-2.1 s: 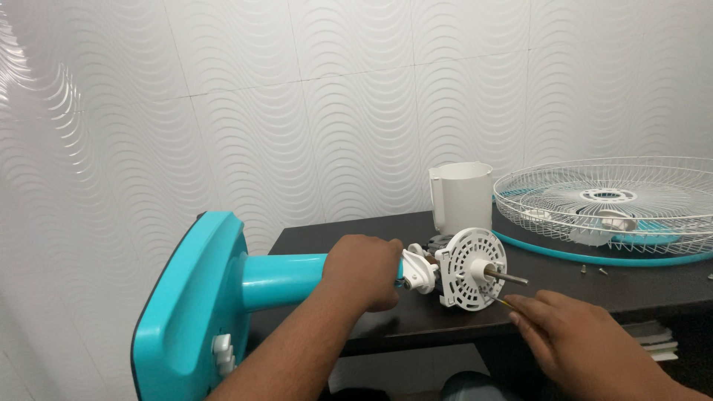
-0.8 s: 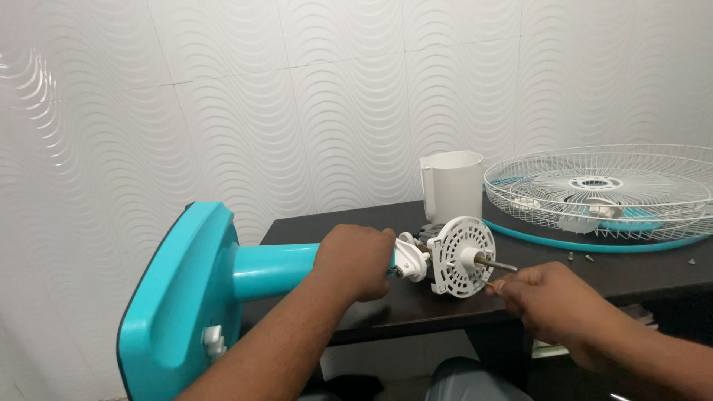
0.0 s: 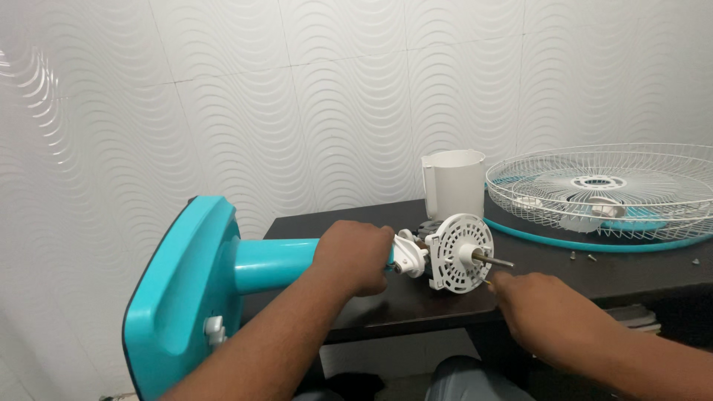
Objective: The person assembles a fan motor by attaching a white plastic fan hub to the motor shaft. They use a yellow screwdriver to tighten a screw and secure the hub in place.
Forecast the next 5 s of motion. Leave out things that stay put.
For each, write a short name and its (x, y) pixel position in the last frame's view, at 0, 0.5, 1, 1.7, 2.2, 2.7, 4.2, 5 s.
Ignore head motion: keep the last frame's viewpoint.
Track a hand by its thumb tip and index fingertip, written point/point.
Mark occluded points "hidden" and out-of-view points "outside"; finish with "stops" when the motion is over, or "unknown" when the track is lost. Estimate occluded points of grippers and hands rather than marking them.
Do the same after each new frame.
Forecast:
teal table fan body with white motor hub: (282, 264) (280, 259) (271, 243) (271, 244) (270, 244) (269, 240) (269, 237) (268, 235)
yellow screwdriver: (494, 285) (491, 290) (521, 254) (508, 252) (525, 268) stops
left hand: (374, 279)/(379, 250) (372, 271)/(378, 246) (371, 276)/(374, 245) (369, 280)/(374, 243) (370, 278)/(374, 242) (368, 274)/(371, 244) (364, 271)/(372, 235) (364, 266)/(373, 231)
right hand: (500, 301)/(508, 308) (490, 287)/(489, 314) (536, 258)/(527, 247) (505, 255)/(504, 244) (588, 258)/(588, 247) (572, 255)/(592, 251) (568, 256)/(580, 257) (575, 256)/(583, 251)

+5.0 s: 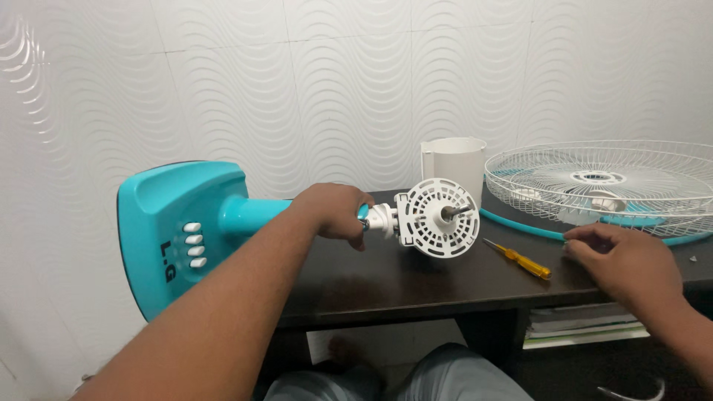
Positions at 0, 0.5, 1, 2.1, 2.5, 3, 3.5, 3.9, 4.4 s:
small metal screw: (565, 243) (569, 242) (452, 206) (423, 227) stops
right hand: (571, 251)/(579, 246) (572, 249)/(579, 241) (457, 213)/(460, 201) (430, 232)/(435, 223) stops

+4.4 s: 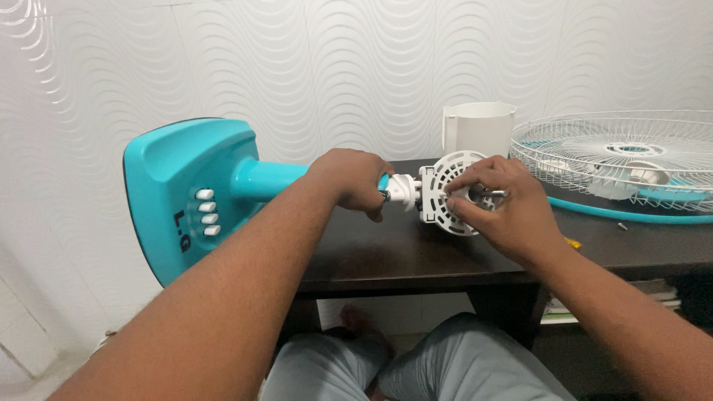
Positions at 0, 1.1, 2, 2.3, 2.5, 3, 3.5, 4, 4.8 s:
yellow screwdriver: (539, 233) (539, 233) (514, 201) (501, 198) (499, 198) (482, 194) (487, 191) (481, 196) (478, 210)
right hand: (450, 204)/(455, 194) (549, 216)/(556, 201) (506, 201)/(516, 195) (491, 205)/(501, 189) (490, 205)/(499, 191) (479, 177)/(498, 183) (494, 192)/(503, 186) (486, 182)/(510, 193) (481, 206)/(508, 224)

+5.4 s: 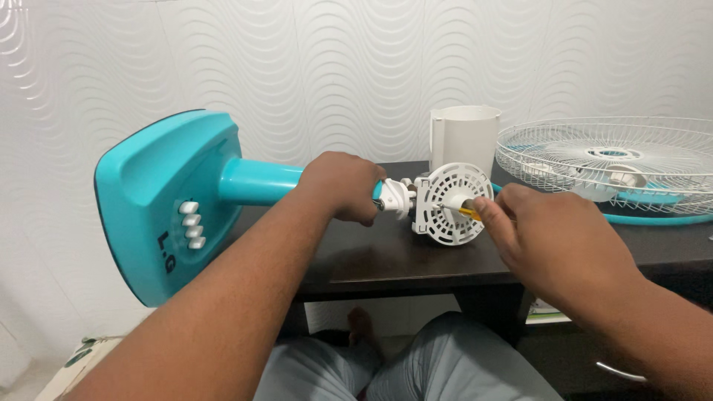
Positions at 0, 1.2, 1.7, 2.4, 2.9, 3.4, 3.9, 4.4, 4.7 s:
right hand: (479, 210)/(508, 225) (470, 228)/(486, 222) (486, 234)/(505, 217) (481, 224)/(490, 203) (475, 207)/(494, 200) (473, 223)/(493, 213) (492, 226)/(499, 202) (466, 205)/(489, 205) (481, 219)/(492, 198)

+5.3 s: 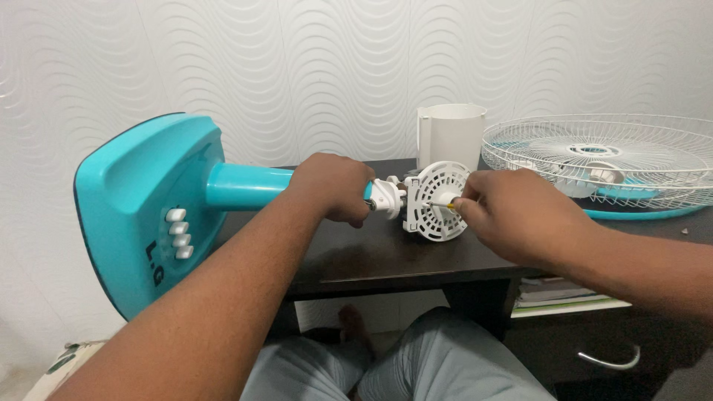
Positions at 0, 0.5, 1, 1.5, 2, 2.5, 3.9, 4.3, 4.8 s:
yellow screwdriver: (455, 206) (465, 207) (456, 207) (460, 214) (470, 206) (463, 206) (464, 204) (456, 208) (471, 205)
right hand: (457, 208)/(477, 214) (482, 227)/(491, 211) (456, 213)/(477, 204) (470, 231)/(485, 216) (479, 221)/(491, 199) (469, 208)/(485, 219) (474, 219)/(479, 198) (465, 223)/(487, 216) (470, 218)/(475, 189)

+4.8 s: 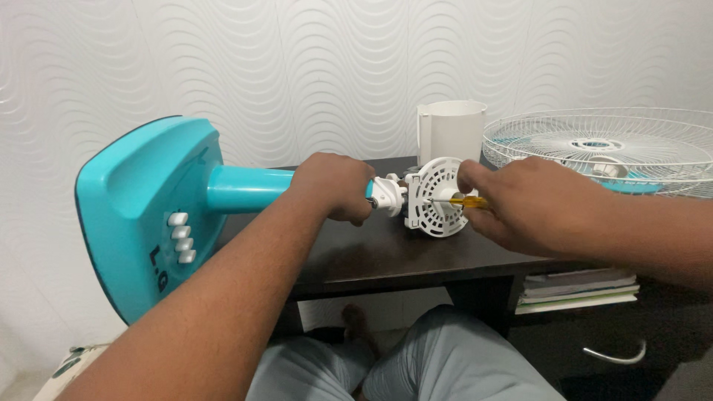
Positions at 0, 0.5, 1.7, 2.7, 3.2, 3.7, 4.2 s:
yellow screwdriver: (471, 202) (452, 203) (462, 197) (468, 200) (458, 204) (460, 215) (526, 212)
right hand: (470, 215)/(475, 186) (463, 217)/(473, 210) (470, 214)/(476, 196) (476, 218)/(481, 199) (468, 216)/(480, 211) (457, 213)/(472, 217) (526, 220)/(525, 201)

